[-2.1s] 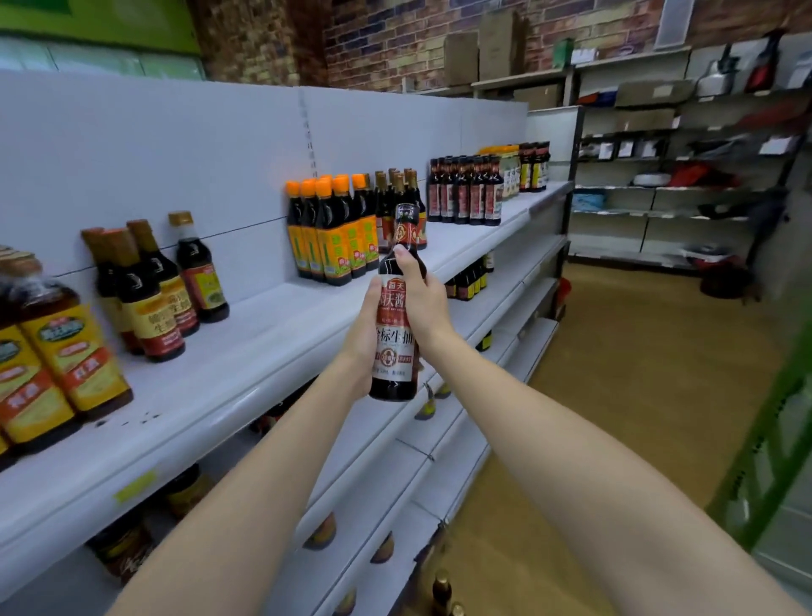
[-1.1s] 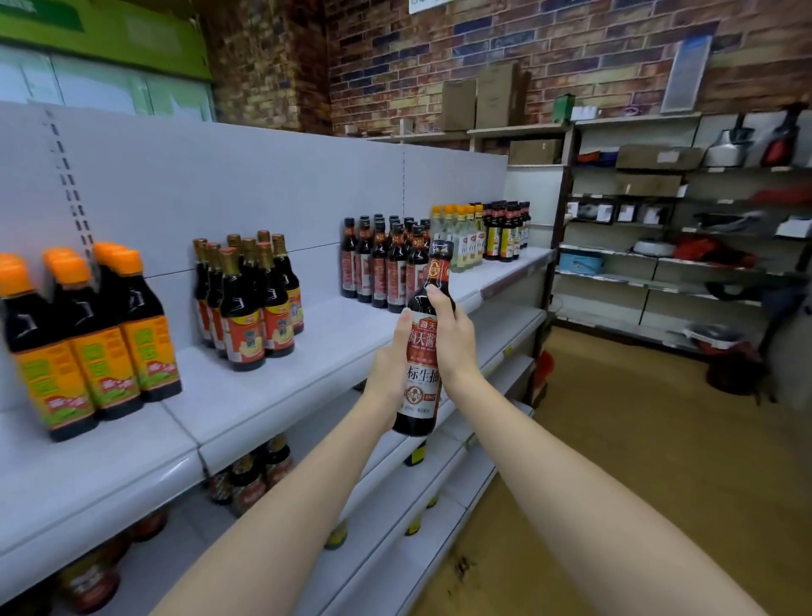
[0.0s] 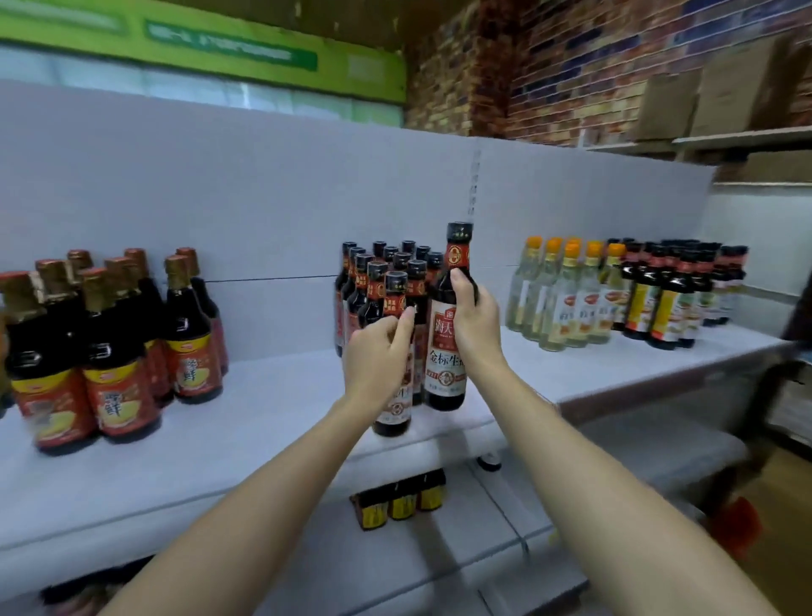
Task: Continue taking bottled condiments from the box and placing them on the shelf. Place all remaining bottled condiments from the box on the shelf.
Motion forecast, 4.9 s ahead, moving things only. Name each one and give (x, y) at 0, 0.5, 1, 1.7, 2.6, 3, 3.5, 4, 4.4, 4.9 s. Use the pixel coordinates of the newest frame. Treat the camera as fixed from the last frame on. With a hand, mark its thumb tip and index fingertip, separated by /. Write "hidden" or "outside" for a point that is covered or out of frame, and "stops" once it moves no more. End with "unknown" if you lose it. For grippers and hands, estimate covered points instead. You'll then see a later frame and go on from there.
dark soy sauce bottle with red and white label: (448, 330) (447, 353) (451, 354) (448, 355) (423, 367) (423, 367) hidden hidden hidden hidden
left hand: (409, 307)/(400, 353) (402, 323)/(381, 317) (400, 331)/(377, 320) (404, 336)/(375, 321) (154, 556)/(162, 566) outside outside unknown
right hand: (448, 267)/(440, 292) (435, 311)/(434, 318) (440, 320)/(436, 322) (445, 329)/(436, 336) (197, 517)/(208, 538) outside outside outside unknown

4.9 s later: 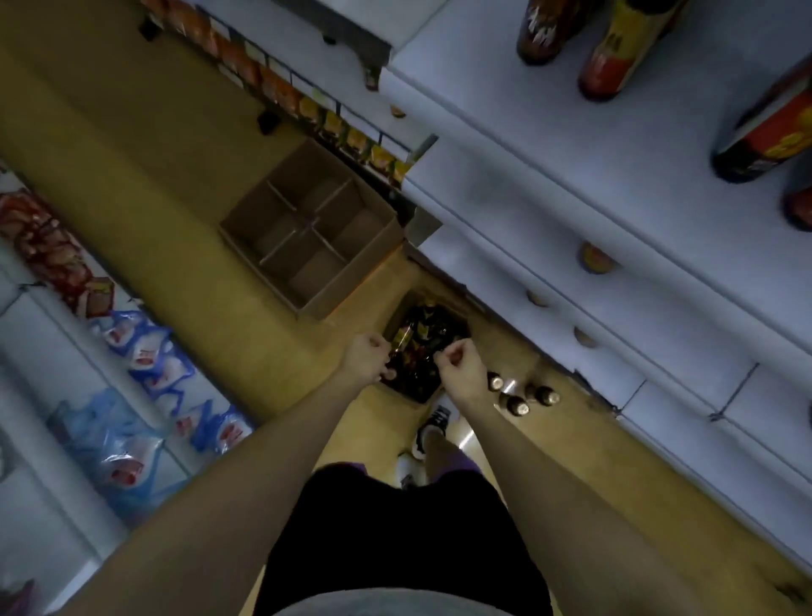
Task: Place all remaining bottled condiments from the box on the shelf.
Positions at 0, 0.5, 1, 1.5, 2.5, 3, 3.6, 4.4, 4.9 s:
gold-capped soy sauce bottle with yellow label: hidden hidden hidden hidden (404, 319) (402, 326) (364, 259) outside hidden
gold-capped soy sauce bottle with yellow label: hidden (425, 319) (425, 319) (425, 319) (431, 314) (414, 355) (395, 296) outside hidden
left hand: (381, 346)/(387, 352) (381, 354)/(384, 357) (396, 375)/(392, 368) (394, 372)/(393, 364) (407, 312)/(398, 310) (398, 330)/(395, 324) (378, 257)/(375, 251) unknown
right hand: (440, 355)/(448, 357) (407, 355)/(410, 356) (408, 368)/(409, 361) (419, 359)/(416, 352) (421, 304)/(430, 293) (408, 337)/(409, 337) (376, 295)/(379, 275) unknown

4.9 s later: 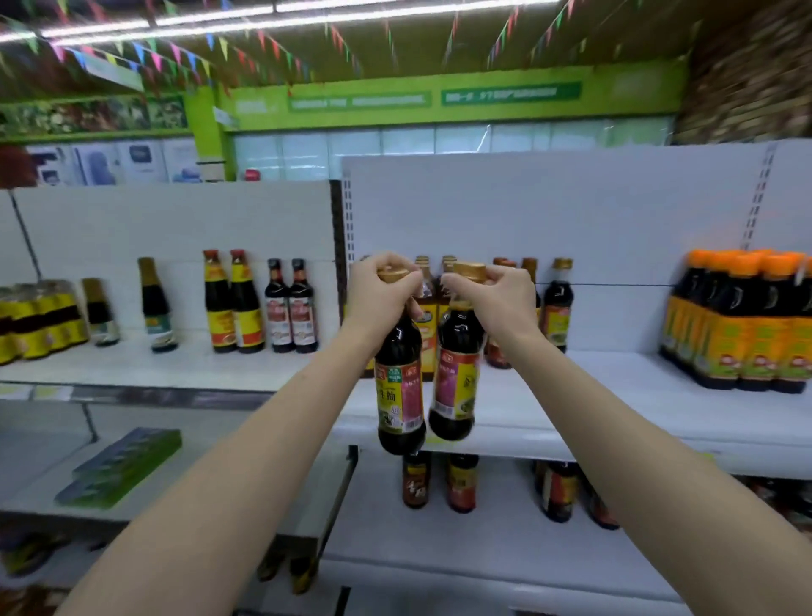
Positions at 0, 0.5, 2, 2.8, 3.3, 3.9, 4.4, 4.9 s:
gold-capped soy sauce bottle with yellow label: (398, 375) (542, 339) (546, 349) (576, 328) (591, 316) (590, 306) stops
gold-capped soy sauce bottle with yellow label: (457, 363) (601, 344) (613, 351) (614, 328) (626, 314) (623, 305) (618, 307) (626, 307)
left hand: (417, 280)/(415, 278) (555, 256)/(550, 264) (560, 373)/(529, 344) (581, 348)/(556, 324) (595, 334)/(574, 324) (580, 333)/(576, 334) (578, 336)/(575, 341) (573, 342)/(572, 350)
right hand: (441, 272)/(457, 286) (572, 280)/(583, 286) (601, 369)/(621, 320) (605, 359)/(613, 339) (613, 342)/(624, 324) (614, 334)/(622, 319) (610, 336)/(617, 321) (615, 341)/(628, 336)

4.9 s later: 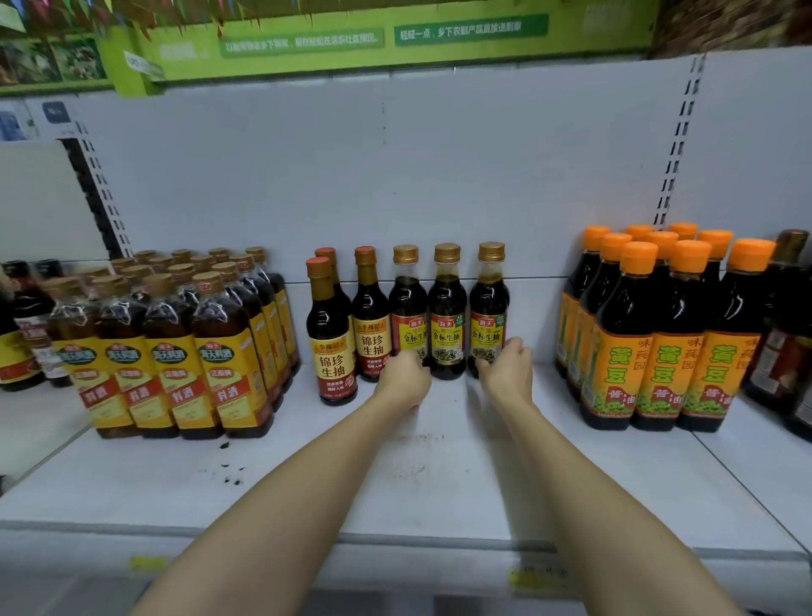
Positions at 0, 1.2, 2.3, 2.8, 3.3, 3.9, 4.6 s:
gold-capped soy sauce bottle with yellow label: (487, 318) (479, 284) stops
left hand: (424, 366)/(419, 379) outside outside outside outside outside outside
right hand: (484, 359)/(503, 349) outside outside outside outside outside outside

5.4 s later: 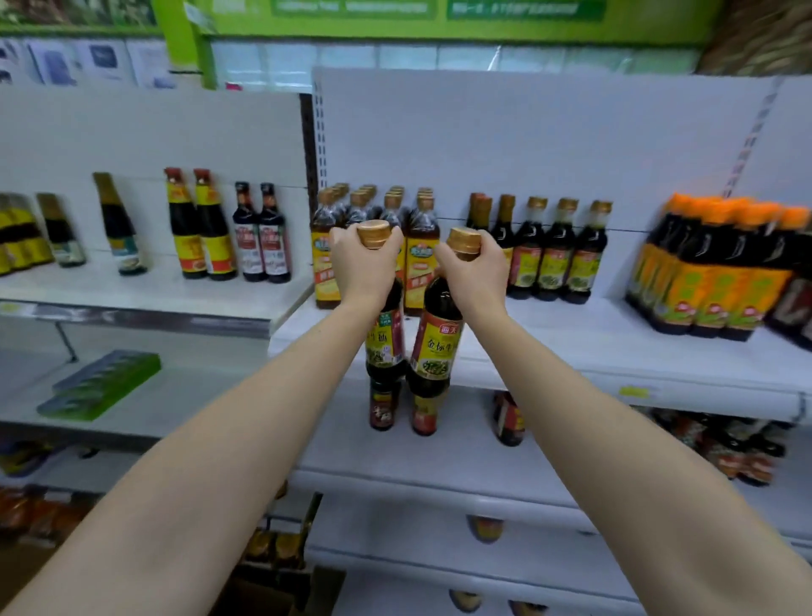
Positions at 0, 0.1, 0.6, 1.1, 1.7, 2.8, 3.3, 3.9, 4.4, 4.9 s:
gold-capped soy sauce bottle with yellow label: (383, 318) (408, 301) (526, 286) (542, 272) (538, 267) (532, 263) (541, 258) (536, 259) (536, 259) hidden
gold-capped soy sauce bottle with yellow label: (440, 325) (470, 310) (580, 290) (577, 271) (572, 271) (566, 264) (573, 261) (568, 261) (568, 261) hidden
left hand: (399, 227)/(387, 238) (426, 219)/(412, 233) (555, 218)/(545, 226) (562, 213)/(555, 224) (565, 214)/(548, 217) (551, 264)/(525, 231) (540, 249)/(525, 254) (492, 305)/(490, 313) (414, 439)/(414, 450) outside
right hand: (438, 247)/(448, 249) (468, 237)/(480, 240) (571, 229)/(583, 230) (571, 221)/(579, 227) (566, 228)/(579, 233) (557, 266)/(582, 231) (564, 284)/(582, 276) (532, 315)/(537, 314) (458, 433)/(457, 436) (393, 615)/(394, 613)

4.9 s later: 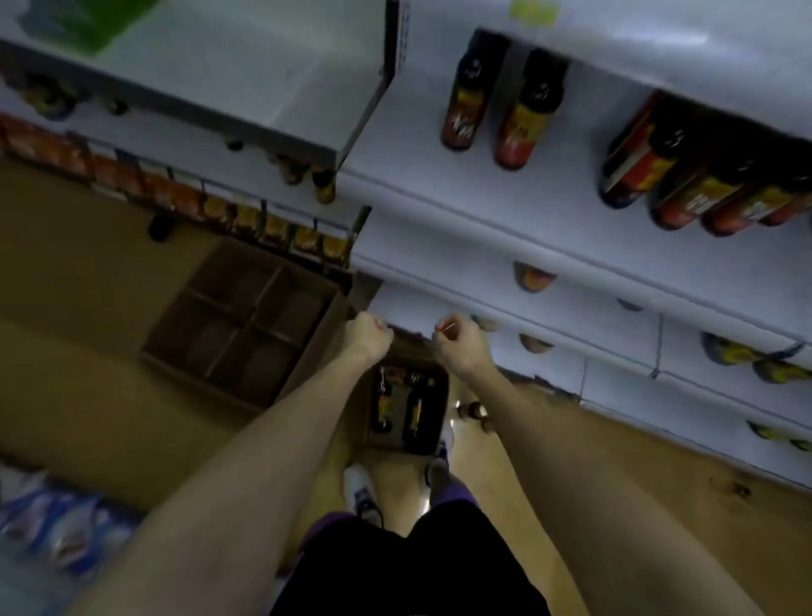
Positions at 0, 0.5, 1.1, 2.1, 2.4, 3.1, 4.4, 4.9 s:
gold-capped soy sauce bottle with yellow label: (383, 403) (383, 403) (383, 403) (385, 407) (388, 414) (365, 359) outside outside
gold-capped soy sauce bottle with yellow label: (415, 414) (415, 414) (415, 414) (408, 411) (407, 409) (403, 371) outside outside
left hand: (384, 331)/(384, 340) (380, 404)/(381, 400) (393, 421)/(383, 415) (396, 423)/(383, 418) (399, 426)/(377, 422) (386, 363)/(370, 369) outside outside
right hand: (436, 336)/(437, 335) (415, 399)/(418, 393) (407, 421)/(415, 418) (398, 430)/(405, 429) (399, 413)/(411, 420) (392, 358)/(412, 365) outside outside

